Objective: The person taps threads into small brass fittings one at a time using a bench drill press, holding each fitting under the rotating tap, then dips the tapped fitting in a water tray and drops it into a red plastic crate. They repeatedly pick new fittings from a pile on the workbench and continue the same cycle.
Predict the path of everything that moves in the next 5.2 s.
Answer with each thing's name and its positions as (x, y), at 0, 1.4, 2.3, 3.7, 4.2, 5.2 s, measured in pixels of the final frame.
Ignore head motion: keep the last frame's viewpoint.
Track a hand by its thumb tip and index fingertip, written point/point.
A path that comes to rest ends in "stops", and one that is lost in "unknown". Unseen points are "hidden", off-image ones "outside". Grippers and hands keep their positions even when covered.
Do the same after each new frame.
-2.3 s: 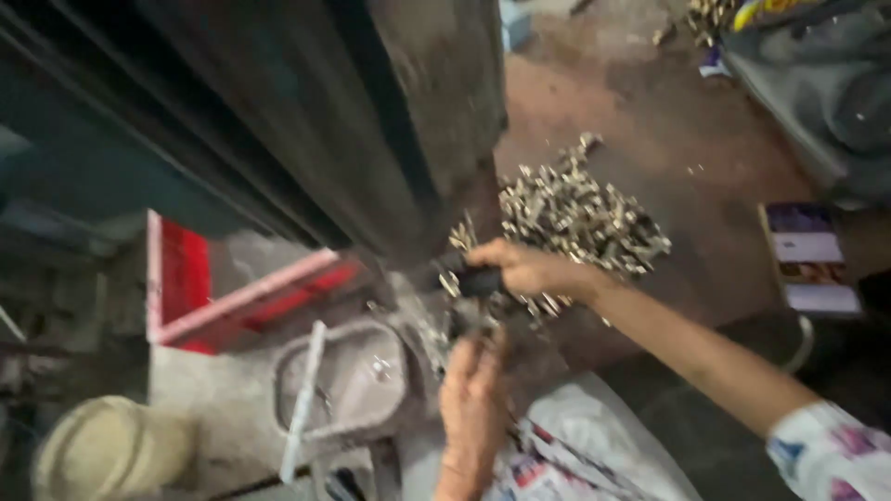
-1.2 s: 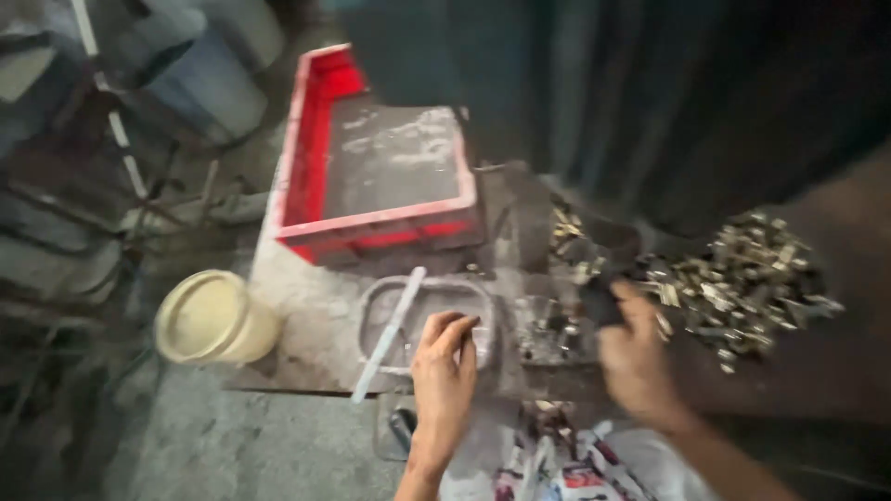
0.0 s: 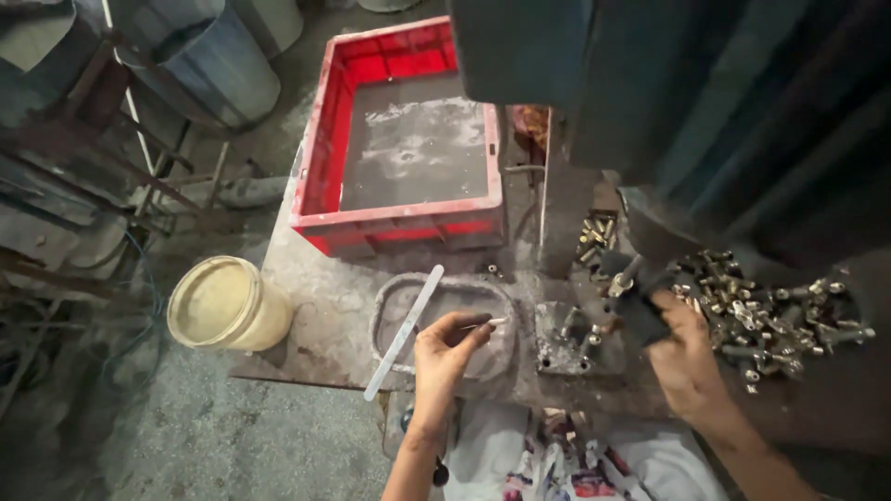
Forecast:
black block-shaped tool with metal tip: (639, 313) (635, 294) (625, 302) (608, 327) (616, 322) (650, 295)
small brass pin: (494, 321) hidden (551, 345) hidden hidden hidden
left hand: (486, 332)/(487, 320) (575, 323)/(559, 294) (559, 357)/(543, 332) (566, 346)/(560, 320) (609, 335)/(610, 312) (641, 402)/(649, 391)
right hand: (641, 335)/(623, 311) (630, 307)/(617, 281) (620, 312)/(599, 297) (646, 350)/(620, 315) (628, 333)/(621, 323) (635, 303)/(612, 297)

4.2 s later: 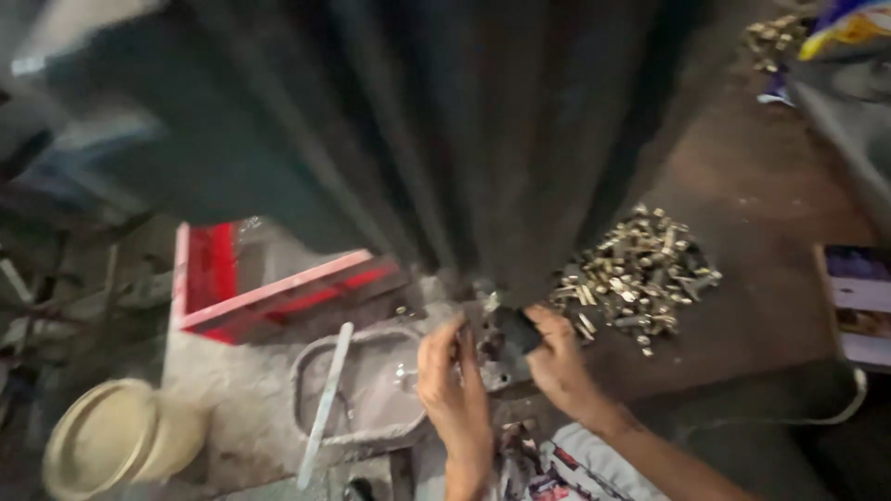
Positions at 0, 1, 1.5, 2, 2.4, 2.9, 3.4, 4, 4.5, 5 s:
black block-shaped tool with metal tip: (514, 328) (518, 301) (517, 307) (515, 302) (511, 300) (514, 313) (515, 323) (517, 312) (513, 298) (511, 310)
small brass fitting: hidden (556, 407) (490, 345) (486, 353) stops
small brass pin: hidden hidden hidden hidden hidden (381, 378) (394, 362) (468, 385) (461, 378) (454, 371)
left hand: (494, 347)/(487, 326) (545, 398)/(552, 386) (500, 382)/(498, 344) (582, 321)/(585, 303) (578, 351)/(581, 337) (385, 376)/(384, 363) (386, 370)/(387, 359) (471, 403)/(465, 389) (476, 382)/(465, 368) (468, 348)/(460, 329)
right hand: (526, 336)/(518, 329) (506, 312)/(489, 311) (509, 313)/(490, 309) (529, 310)/(498, 301) (527, 323)/(508, 294) (520, 327)/(501, 314) (520, 337)/(494, 322) (525, 329)/(510, 302) (522, 301)/(507, 287) (513, 326)/(496, 307)

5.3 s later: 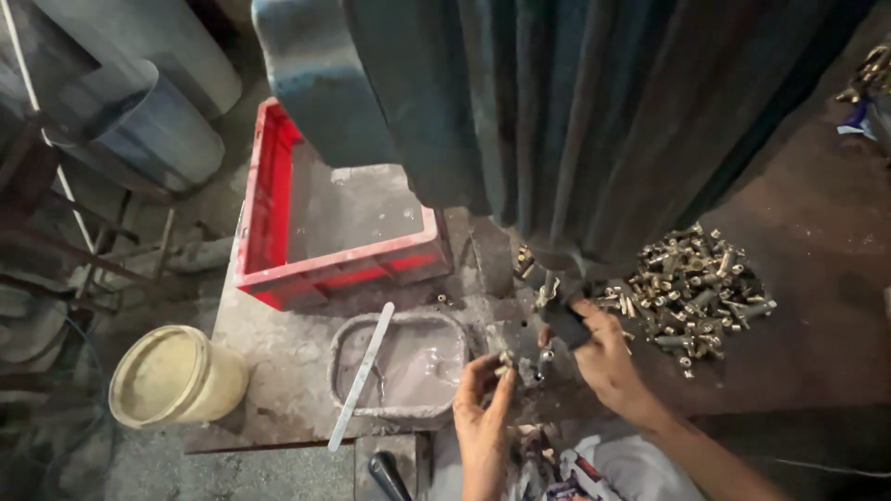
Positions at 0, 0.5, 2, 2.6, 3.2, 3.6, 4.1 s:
black block-shaped tool with metal tip: (562, 320) (568, 323) (568, 342) (564, 347) (569, 337) (566, 318) (575, 309)
left hand: (510, 373)/(503, 358) (517, 386)/(501, 365) (529, 345)/(522, 320) (536, 371)/(527, 347) (598, 402)/(605, 366) (638, 324)/(631, 322) (611, 415)/(631, 403)
right hand: (563, 325)/(546, 321) (569, 327)/(554, 321) (594, 368)/(571, 337) (590, 368)/(566, 326) (580, 347)/(558, 329) (585, 347)/(569, 312) (570, 322)/(553, 316)

